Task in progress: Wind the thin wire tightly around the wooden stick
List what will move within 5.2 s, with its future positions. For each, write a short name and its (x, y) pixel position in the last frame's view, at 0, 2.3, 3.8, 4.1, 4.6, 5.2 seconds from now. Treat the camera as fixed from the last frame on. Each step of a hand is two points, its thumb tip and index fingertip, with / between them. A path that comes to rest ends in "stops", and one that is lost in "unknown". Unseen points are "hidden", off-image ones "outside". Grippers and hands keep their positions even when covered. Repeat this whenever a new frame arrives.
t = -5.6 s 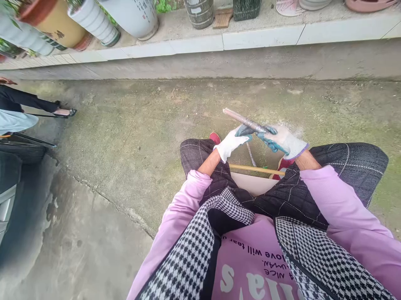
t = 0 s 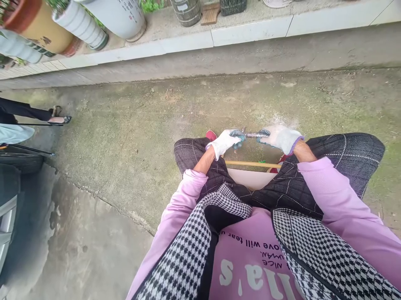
wire-wrapped wooden stick: (252, 135) (248, 113) (254, 139) (253, 134) stops
short stick spool of thin wire: hidden (244, 140) (244, 140) (242, 129) (235, 128) (238, 139)
left hand: (243, 140)/(243, 140) (231, 119)/(235, 117) (245, 142)/(245, 144) (239, 141)/(241, 142) (235, 139)/(239, 136) (243, 141)/(245, 140)
right hand: (260, 140)/(262, 142) (252, 127)/(259, 128) (265, 144)/(268, 145) (263, 141)/(267, 143) stops

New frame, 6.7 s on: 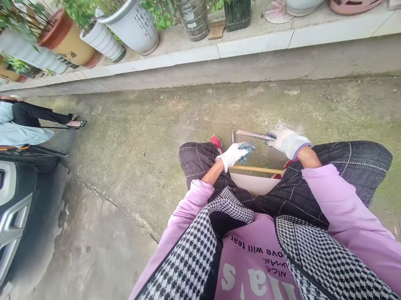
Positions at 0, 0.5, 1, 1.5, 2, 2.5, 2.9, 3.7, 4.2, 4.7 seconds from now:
wire-wrapped wooden stick: (256, 135) (254, 154) (253, 133) (253, 155) (249, 132) (255, 151) (246, 133) (246, 133) (248, 158) (253, 133)
short stick spool of thin wire: (233, 137) (232, 137) (232, 137) (231, 135) (232, 134) (224, 138) (222, 139) (222, 139) (220, 140) (223, 142)
left hand: (253, 151)/(254, 150) (244, 144)/(243, 144) (250, 148)/(253, 147) (247, 146)/(244, 147) (250, 146)/(252, 145) (246, 146)/(245, 146) (246, 143)/(248, 137) (249, 140)/(244, 141) (246, 145)/(244, 145) (250, 148)/(250, 147)
right hand: (267, 144)/(267, 144) (270, 160)/(267, 158) (264, 143)/(264, 143) (268, 160)/(267, 158) (260, 144)/(259, 141) (270, 155)/(270, 155) (253, 146)/(255, 147) (248, 144)/(250, 147) (260, 164)/(260, 164) (260, 143)/(261, 145)

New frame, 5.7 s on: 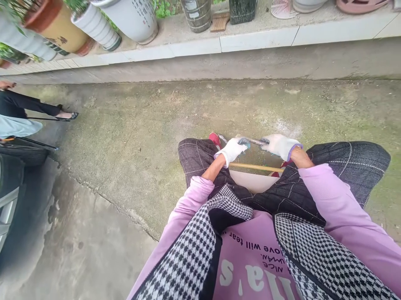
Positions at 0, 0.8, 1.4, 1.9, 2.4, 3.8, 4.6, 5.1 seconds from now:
wire-wrapped wooden stick: (253, 141) (249, 137) (253, 156) (252, 132) hidden (254, 134) (259, 145) (253, 150)
right hand: (258, 151)/(261, 150) (258, 144)/(258, 143) (263, 165)/(267, 163) (255, 143)/(260, 145) unknown

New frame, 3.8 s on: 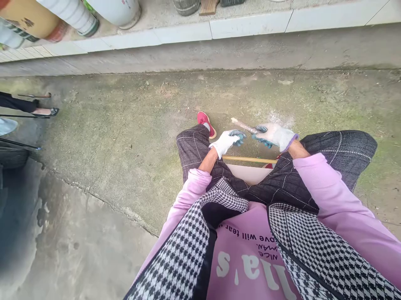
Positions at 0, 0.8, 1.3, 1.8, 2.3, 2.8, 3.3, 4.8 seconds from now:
wire-wrapped wooden stick: (247, 127) (252, 138) (246, 143) (249, 134) (247, 140) (252, 140) (247, 122) (242, 127)
left hand: (243, 138)/(244, 137) (243, 140)/(243, 140) (244, 136)/(240, 135) (245, 140)/(244, 142) (245, 138)/(243, 136) (246, 141)/(242, 142) (244, 137)/(245, 136) (242, 131)/(238, 129)
right hand: (250, 138)/(254, 139) (258, 144)/(260, 144) (257, 153)/(257, 151) (251, 141)/(251, 138) (256, 151)/(256, 148) (258, 147)/(261, 146) (249, 138)/(253, 136) (244, 138)/(245, 132)

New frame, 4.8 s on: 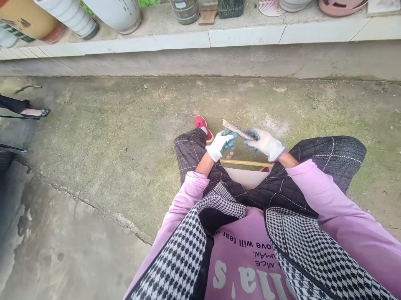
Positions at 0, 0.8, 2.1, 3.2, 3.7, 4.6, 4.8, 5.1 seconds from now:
wire-wrapped wooden stick: (239, 132) (249, 146) (242, 126) (247, 149) (243, 131) (247, 132) (244, 126) (243, 151)
left hand: (239, 135)/(235, 133) (240, 148)/(240, 147) (241, 139)/(241, 139) (237, 145)/(237, 146) (241, 141)/(241, 140) (242, 142)/(242, 141) (242, 138)/(240, 138) (238, 140)/(238, 138)
right hand: (241, 143)/(242, 137) (255, 150)/(256, 151) (244, 135)/(247, 135) (257, 153)/(259, 154) (247, 141)/(249, 140) (251, 142)/(252, 141) (247, 137)/(250, 135) (256, 157)/(255, 154)

